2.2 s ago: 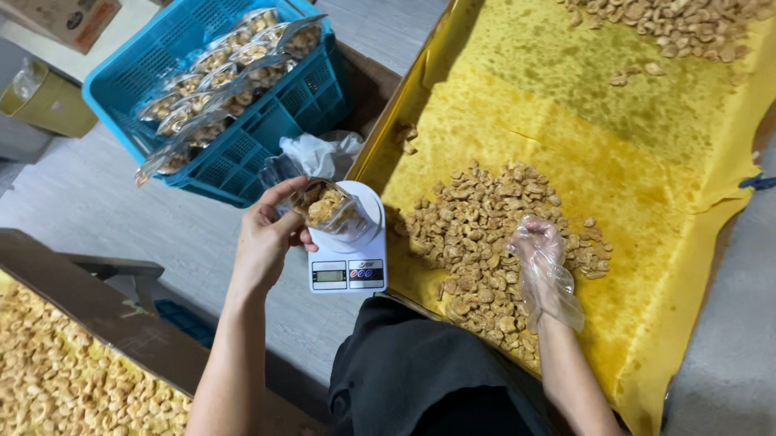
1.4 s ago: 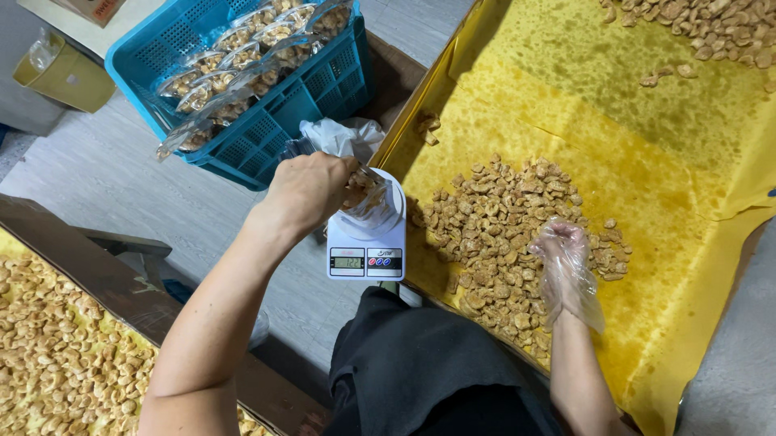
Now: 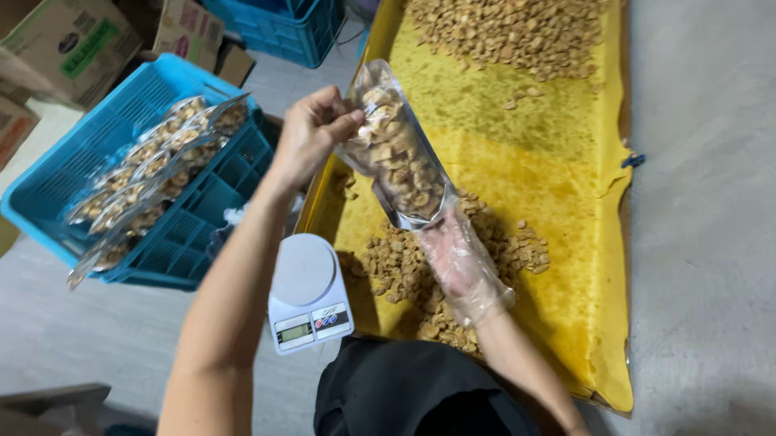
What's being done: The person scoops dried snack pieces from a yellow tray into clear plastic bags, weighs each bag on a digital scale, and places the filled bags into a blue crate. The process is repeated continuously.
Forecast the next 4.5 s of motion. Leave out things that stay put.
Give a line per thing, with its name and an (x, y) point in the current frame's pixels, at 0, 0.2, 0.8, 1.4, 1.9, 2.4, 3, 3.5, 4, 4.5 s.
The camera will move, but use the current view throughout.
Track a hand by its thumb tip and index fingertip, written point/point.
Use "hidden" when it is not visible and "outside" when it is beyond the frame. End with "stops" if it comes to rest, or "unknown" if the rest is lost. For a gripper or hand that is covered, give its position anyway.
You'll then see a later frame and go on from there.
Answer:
clear plastic snack pouch: (398, 148) (433, 173) (457, 204) (448, 216) (436, 223) (434, 298) (433, 308) (435, 306) (423, 314) (423, 300)
left hand: (360, 114)/(346, 125) (420, 142)/(412, 153) (450, 176)/(446, 179) (458, 202)/(471, 185) (434, 185)/(428, 187) (439, 260)/(457, 246) (436, 250)/(427, 256) (435, 242)/(449, 221) (471, 253)/(447, 249) (358, 225)/(351, 224)
right hand: (446, 213)/(430, 193) (473, 218)/(451, 203) (480, 240)/(467, 225) (468, 249)/(454, 230) (482, 299)/(453, 265) (513, 278)/(492, 273) (515, 270)/(470, 245) (548, 289)/(497, 243) (474, 261)/(472, 263) (473, 250)/(465, 247)

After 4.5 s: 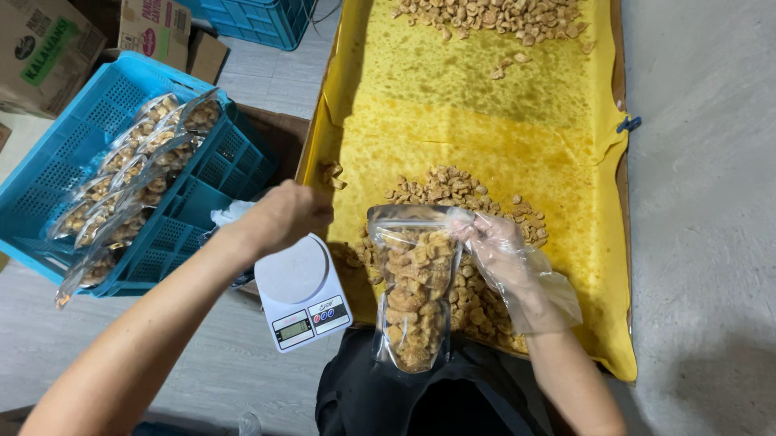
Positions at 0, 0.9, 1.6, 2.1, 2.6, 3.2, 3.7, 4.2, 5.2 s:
clear plastic snack pouch: (415, 288) outside (51, 248) stops
clear plastic snack pouch: hidden hidden hidden hidden (199, 266) (385, 224) (442, 303) (424, 197) (402, 211)
left hand: (340, 218)/(334, 217) outside (37, 259)/(15, 243) (218, 268)/(208, 264) (203, 268)/(205, 270) (425, 234)/(408, 245) (457, 266)/(455, 274) (408, 226)/(411, 229) (417, 251)/(433, 235)
right hand: (461, 234)/(453, 231) (382, 215)/(380, 208) (373, 213)/(375, 207) (392, 221)/(395, 215) (425, 234)/(424, 227) (434, 197)/(423, 163) (444, 217)/(446, 188) (423, 224)/(421, 208) (434, 244)/(428, 247)

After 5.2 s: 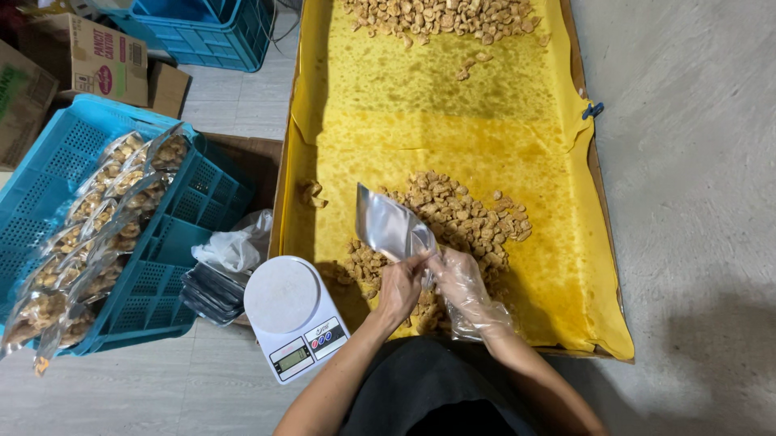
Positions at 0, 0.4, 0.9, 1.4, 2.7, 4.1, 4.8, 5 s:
clear plastic snack pouch: (395, 230) (422, 235) (434, 235) (411, 248) (424, 237) (336, 238) (356, 256) (397, 252)
left hand: (415, 268)/(429, 250) (401, 262)/(412, 220) (369, 238)/(344, 205) (358, 228)/(352, 230) (395, 249)/(399, 240) (314, 262)/(326, 219) (344, 274)/(353, 228) (393, 264)/(396, 225)
right hand: (431, 259)/(425, 263) (432, 249)/(421, 246) (441, 251)/(433, 244) (498, 283)/(460, 240) (435, 239)/(425, 234) (421, 286)/(431, 259) (430, 286)/(423, 267) (453, 256)/(456, 237)

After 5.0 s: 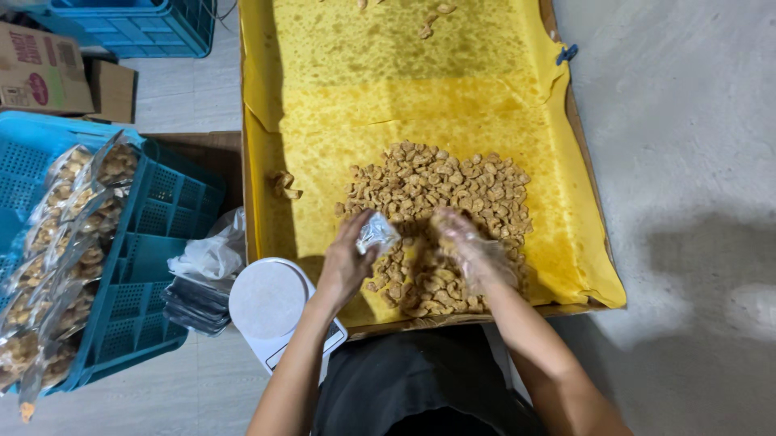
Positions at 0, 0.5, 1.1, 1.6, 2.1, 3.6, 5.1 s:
clear plastic snack pouch: (377, 236) (463, 221) (460, 216) (404, 242) (388, 233) (456, 216) (364, 246)
left hand: (375, 250)/(372, 209) (478, 240)/(456, 195) (470, 230)/(455, 188) (402, 248)/(399, 217) (376, 247)/(378, 215) (461, 232)/(454, 190) (359, 260)/(355, 225)
right hand: (436, 230)/(438, 209) (535, 192)/(510, 166) (514, 178)/(515, 151) (460, 205)/(494, 172) (470, 225)/(483, 183) (496, 186)/(480, 179) (430, 272)/(421, 265)

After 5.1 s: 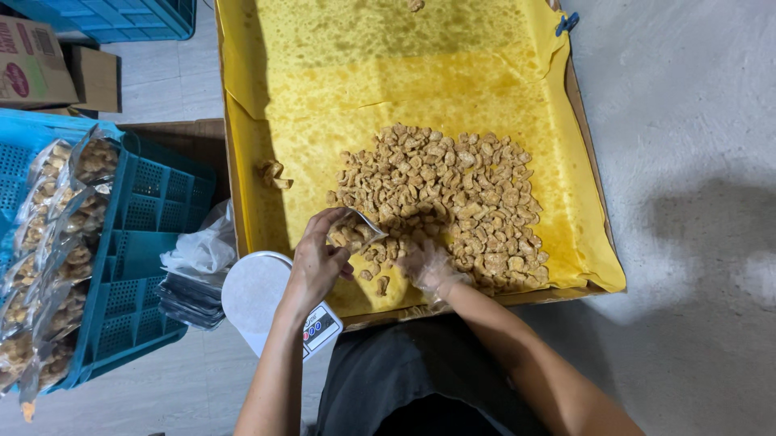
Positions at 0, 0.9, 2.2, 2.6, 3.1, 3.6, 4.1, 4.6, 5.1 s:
clear plastic snack pouch: (355, 233) (458, 202) (419, 210) (418, 203) (444, 186) (426, 199) (396, 210) (365, 231) (333, 251)
handful of dried snack pieces: hidden hidden hidden (485, 156) (471, 148) hidden hidden hidden hidden
left hand: (350, 247)/(344, 211) (465, 213)/(451, 169) (397, 228)/(411, 188) (399, 223)/(410, 174) (447, 204)/(438, 162) (426, 211)/(432, 179) (378, 222)/(381, 188) (348, 247)/(353, 214) (313, 272)/(316, 240)
right hand: (426, 255)/(417, 248) (506, 166)/(500, 148) (484, 157)/(504, 125) (476, 155)/(476, 148) (470, 156)/(479, 123) (438, 196)/(450, 156) (499, 177)/(492, 138) (467, 183)/(473, 171) (435, 196)/(437, 184)

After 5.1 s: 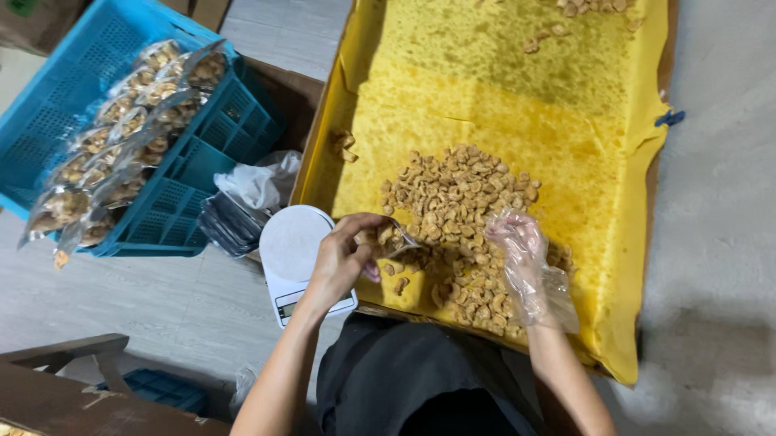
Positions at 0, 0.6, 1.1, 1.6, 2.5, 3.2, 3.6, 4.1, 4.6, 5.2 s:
clear plastic snack pouch: (390, 240) (262, 255) (246, 257) (282, 235) (464, 178) (531, 205) (499, 252) (434, 291) (412, 292) (389, 286)
left hand: (367, 251)/(381, 224) (226, 262)/(225, 229) (213, 274)/(154, 222) (275, 240)/(269, 237) (465, 148)/(454, 145) (541, 226)/(548, 169) (500, 201)/(489, 200) (425, 225)/(423, 211) (435, 229)/(427, 222) (356, 225)/(370, 194)
right hand: (499, 230)/(505, 220) (457, 228)/(461, 217) (448, 232)/(453, 222) (437, 244)/(439, 233) (499, 222)/(489, 207) (542, 252)/(527, 237) (605, 320)/(576, 283) (458, 229)/(452, 215) (443, 218)/(437, 214) (416, 209)/(406, 209)

